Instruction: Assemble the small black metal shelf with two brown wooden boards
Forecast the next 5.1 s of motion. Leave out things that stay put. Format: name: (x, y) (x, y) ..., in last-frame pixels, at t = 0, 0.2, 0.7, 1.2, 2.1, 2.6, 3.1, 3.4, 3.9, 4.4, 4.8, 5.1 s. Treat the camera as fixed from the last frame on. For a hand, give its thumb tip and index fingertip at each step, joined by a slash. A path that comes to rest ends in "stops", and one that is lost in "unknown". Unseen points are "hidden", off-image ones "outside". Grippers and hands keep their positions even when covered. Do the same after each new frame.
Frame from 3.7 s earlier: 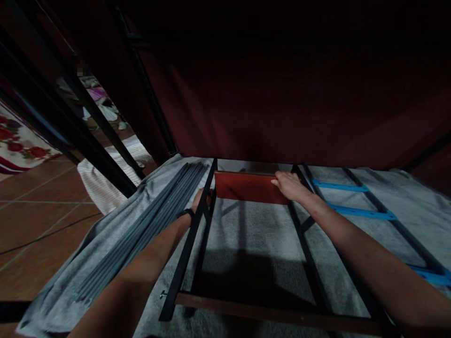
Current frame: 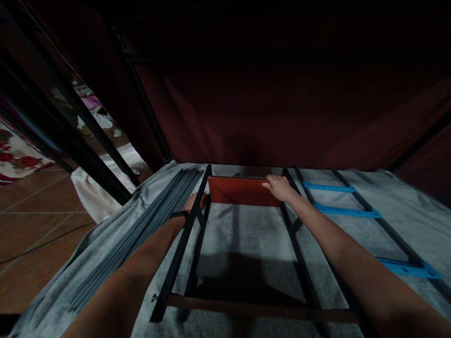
right hand: (264, 184)/(267, 184) (264, 184)/(267, 184) (264, 184)/(266, 185) (265, 185)/(267, 185) (265, 185)/(268, 186) (265, 184)/(267, 185) (265, 184)/(266, 184) (266, 185)/(266, 183) (269, 184)/(264, 176) (293, 181)/(287, 185) (292, 179)/(287, 186) (288, 179)/(286, 171)

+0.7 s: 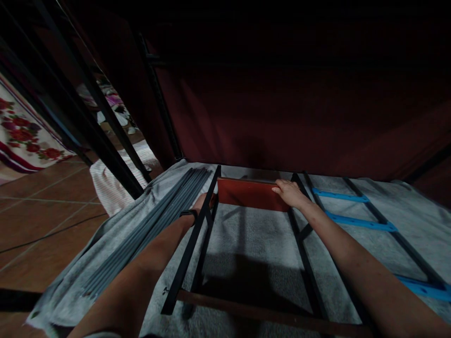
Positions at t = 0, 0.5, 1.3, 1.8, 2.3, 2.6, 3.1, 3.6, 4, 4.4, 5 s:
right hand: (273, 188)/(275, 188) (274, 189)/(275, 189) (273, 188)/(276, 189) (273, 188)/(275, 189) (273, 188)/(274, 188) (274, 188)/(274, 187) (278, 188)/(273, 180) (303, 186)/(296, 190) (302, 185)/(296, 191) (298, 184)/(296, 176) (283, 189)/(276, 183)

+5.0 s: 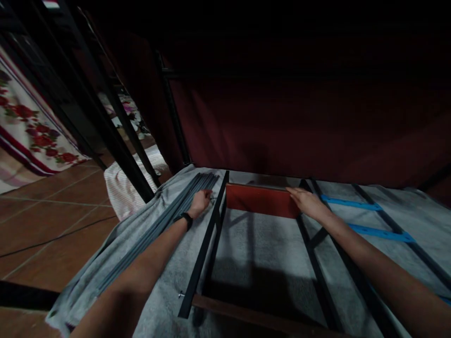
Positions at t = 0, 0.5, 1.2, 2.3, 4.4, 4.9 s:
small silver screw: hidden (210, 193) (210, 186) (218, 180) hidden (222, 182)
left hand: (211, 194)/(214, 193) (208, 201)/(213, 202) (214, 189)/(211, 189) (217, 184)/(222, 187) unknown

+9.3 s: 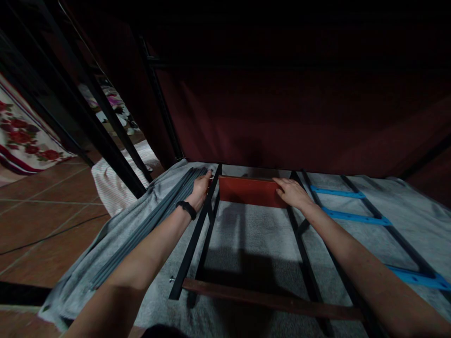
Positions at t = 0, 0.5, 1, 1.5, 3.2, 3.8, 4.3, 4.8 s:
brown wooden board: (252, 192) (252, 192) (251, 192) (251, 192) (305, 237) (268, 192) (260, 188) (263, 189)
small silver screw: hidden hidden hidden hidden hidden (352, 229) (309, 189) (303, 184)
left hand: (214, 172)/(213, 178) (214, 173)/(211, 178) (214, 176)/(214, 176) (208, 189)/(206, 188) unknown

